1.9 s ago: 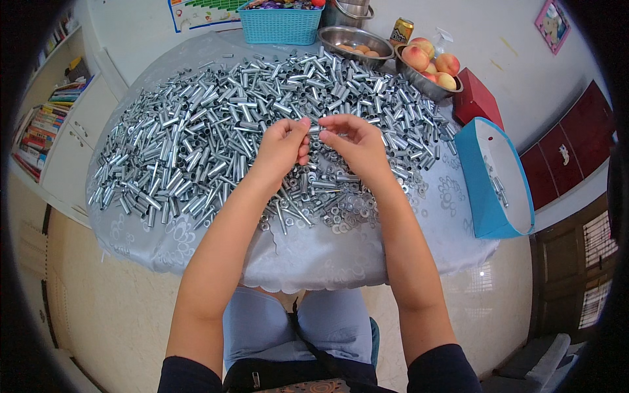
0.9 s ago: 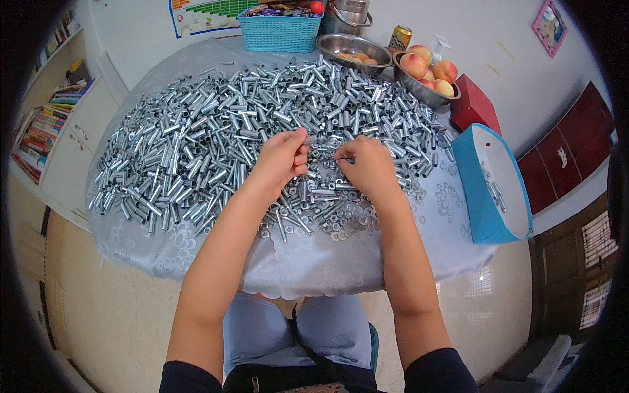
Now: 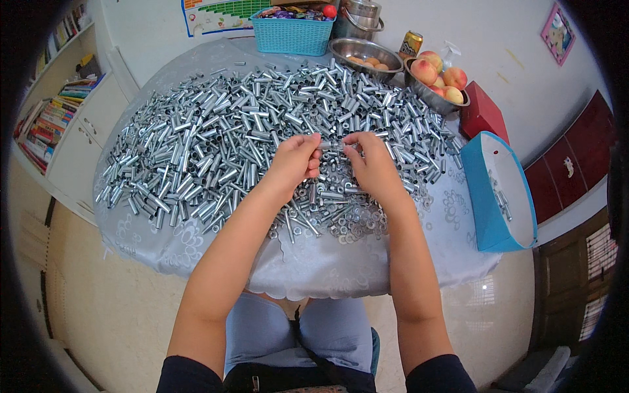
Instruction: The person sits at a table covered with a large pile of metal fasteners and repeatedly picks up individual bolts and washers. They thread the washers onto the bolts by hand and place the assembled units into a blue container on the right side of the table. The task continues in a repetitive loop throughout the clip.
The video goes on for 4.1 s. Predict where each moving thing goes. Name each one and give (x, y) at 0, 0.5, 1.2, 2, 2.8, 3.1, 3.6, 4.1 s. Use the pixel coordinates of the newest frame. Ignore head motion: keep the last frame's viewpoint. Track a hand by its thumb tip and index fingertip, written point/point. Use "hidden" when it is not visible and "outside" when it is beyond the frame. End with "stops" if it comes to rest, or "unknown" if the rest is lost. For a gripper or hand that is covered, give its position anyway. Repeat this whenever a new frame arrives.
right hand: (349, 151)/(350, 143) (337, 147)/(336, 138) (336, 153)/(343, 154) (339, 149)/(342, 163) (334, 154)/(340, 166) (334, 154)/(339, 164) (329, 158)/(340, 168) (331, 159)/(343, 171)

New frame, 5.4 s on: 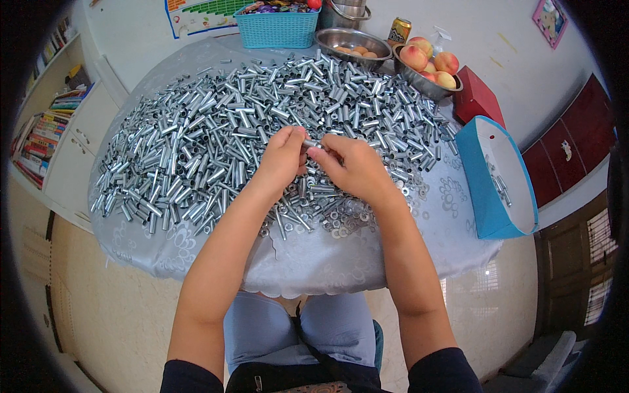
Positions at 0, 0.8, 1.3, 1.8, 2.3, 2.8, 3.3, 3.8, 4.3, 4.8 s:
silver bolt with sleeve: (310, 143) (309, 138) (316, 136) (309, 130) (317, 133) (314, 133) (316, 137) (472, 115) hidden hidden
left hand: (303, 127)/(308, 139) (302, 124)/(309, 135) (305, 123)/(314, 131) (296, 114)/(312, 127) (302, 119)/(319, 130) (301, 118)/(318, 133) (304, 126)/(314, 134) (312, 145)/(314, 140) (312, 146)/(315, 144) (307, 146)/(312, 140)
right hand: (316, 151)/(328, 159) (318, 144)/(326, 153) (329, 127)/(328, 158) (321, 139)/(328, 148) (336, 124)/(336, 151) (328, 137)/(335, 142) (328, 129)/(320, 156) (471, 116)/(472, 109) (487, 132)/(489, 127) (352, 142)/(350, 136)

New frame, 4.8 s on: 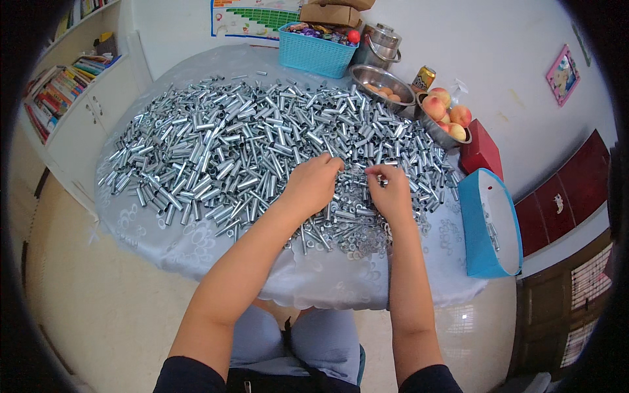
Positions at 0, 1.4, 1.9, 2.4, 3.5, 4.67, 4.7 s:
silver threaded bolt: hidden (355, 173) (351, 180) (353, 175) (341, 153) (339, 159) (341, 159)
left hand: (333, 173)/(338, 169) (344, 185)/(347, 169) (352, 170)/(348, 159) (351, 161)/(345, 153) (332, 153)/(333, 149) (333, 158)/(333, 155) (333, 158)/(332, 154)
right hand: (372, 176)/(371, 171) (359, 177)/(360, 163) (347, 184)/(343, 171) (350, 182)/(343, 179) (368, 208)/(372, 197) (360, 177)/(366, 177) (365, 172)/(369, 174)

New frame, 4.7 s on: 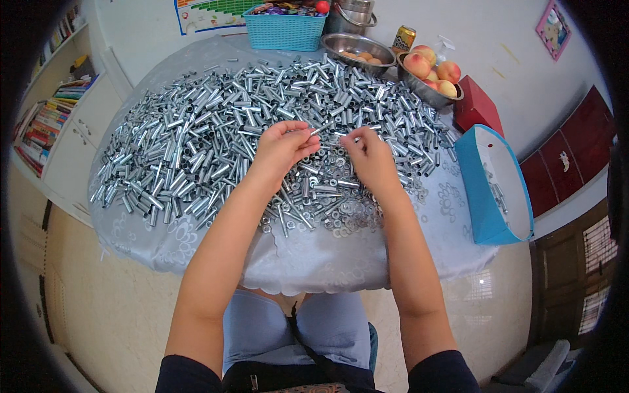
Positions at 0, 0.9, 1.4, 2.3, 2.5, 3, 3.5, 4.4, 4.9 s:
silver threaded bolt: (317, 131) (323, 136) (329, 140) (335, 146) (334, 144) (325, 129) (320, 126) (324, 130) (332, 138)
silver metal sleeve: hidden (336, 136) (335, 140) (342, 143) (339, 142) (328, 126) (322, 123) (327, 129) (335, 137)
left hand: (308, 131)/(308, 128) (319, 129)/(314, 124) (328, 128)/(336, 132) (329, 143)/(331, 145) (327, 142)/(331, 144) (318, 130)/(323, 129) (313, 126)/(318, 124) (317, 132)/(320, 132) (324, 139)/(328, 141)
right hand: (346, 141)/(353, 143) (350, 130)/(342, 135) (346, 132)/(340, 141) (373, 117)/(342, 121) (355, 126)/(333, 124) (385, 134)/(348, 116) (351, 168)/(344, 158) (345, 162)/(347, 157) (354, 131)/(354, 127)

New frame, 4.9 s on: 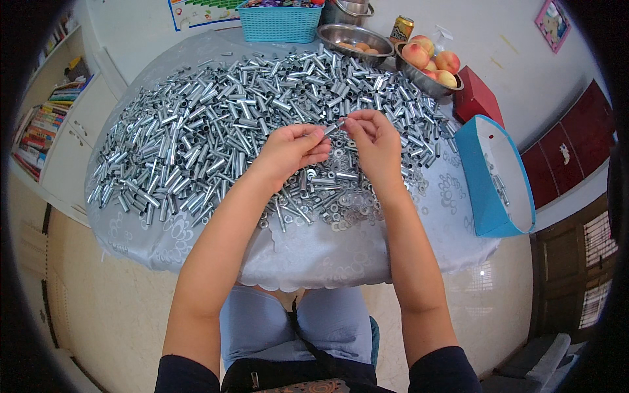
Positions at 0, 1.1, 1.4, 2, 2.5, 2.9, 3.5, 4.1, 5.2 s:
silver threaded bolt: (329, 130) (319, 120) (315, 117) (318, 120) (320, 124) (321, 124) (325, 127) (329, 128) (337, 138)
silver metal sleeve: (332, 128) (322, 118) (318, 115) (321, 118) (323, 122) (324, 122) (328, 126) (333, 127) (342, 138)
left hand: (320, 131)/(324, 133) (309, 122)/(314, 123) (306, 118)/(311, 121) (310, 120)/(315, 122) (312, 124)/(317, 125) (313, 123)/(318, 125) (316, 127)/(321, 128) (319, 126)/(324, 127) (331, 135)/(335, 134)
right hand: (351, 121)/(351, 118) (348, 125)/(344, 113) (346, 145)/(342, 140) (342, 150)/(341, 139) (341, 151)/(340, 141) (342, 152)/(338, 143) (347, 126)/(349, 122) (352, 120)/(348, 119) (351, 126)/(354, 156)

